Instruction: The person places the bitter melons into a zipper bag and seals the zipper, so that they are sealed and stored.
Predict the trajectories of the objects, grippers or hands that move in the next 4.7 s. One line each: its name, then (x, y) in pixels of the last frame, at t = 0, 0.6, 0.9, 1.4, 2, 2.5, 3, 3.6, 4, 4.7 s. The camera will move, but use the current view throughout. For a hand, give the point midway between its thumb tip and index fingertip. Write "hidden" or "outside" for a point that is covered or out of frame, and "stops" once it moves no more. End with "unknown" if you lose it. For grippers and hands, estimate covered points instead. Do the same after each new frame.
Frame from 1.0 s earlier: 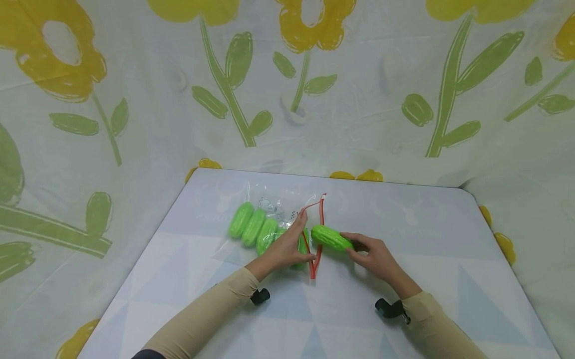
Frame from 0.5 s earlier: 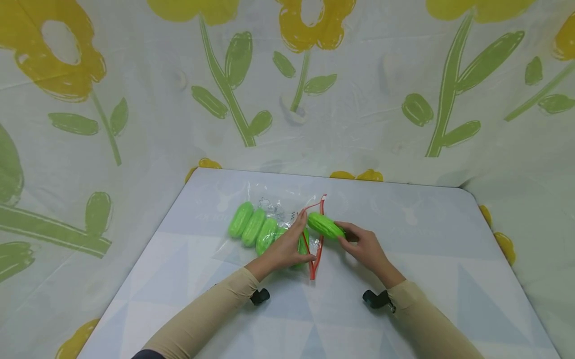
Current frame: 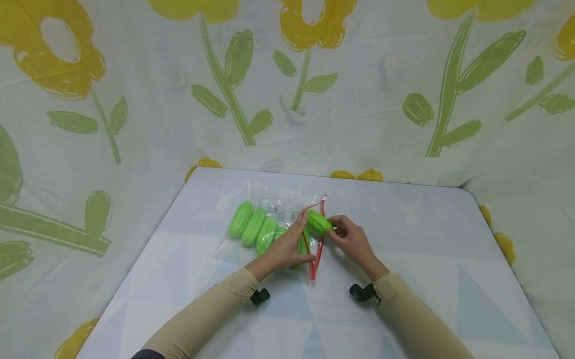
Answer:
green bitter melon: (317, 221) (308, 218) (306, 219) (301, 217) (296, 216) stops
left hand: (310, 235) (310, 234) (309, 234) (309, 235) (309, 235) (311, 236) (314, 234) (313, 217) (317, 199) (323, 197)
right hand: (325, 227) (319, 224) (318, 226) (315, 225) (317, 226) (316, 226) (327, 220) (333, 207) (327, 202) (325, 201)

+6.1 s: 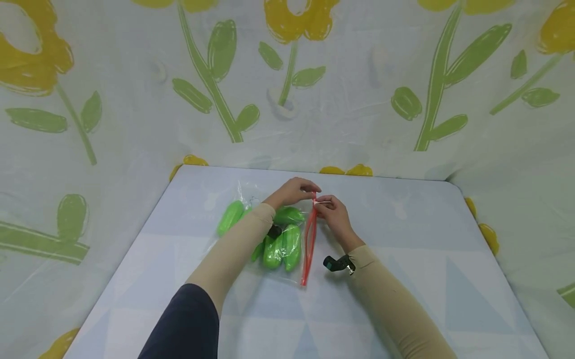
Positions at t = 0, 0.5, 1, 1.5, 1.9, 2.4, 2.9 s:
left hand: (316, 193) (312, 192) (308, 190) stops
right hand: (314, 202) (311, 206) (309, 226) (309, 243) (309, 260) (313, 277) (319, 264)

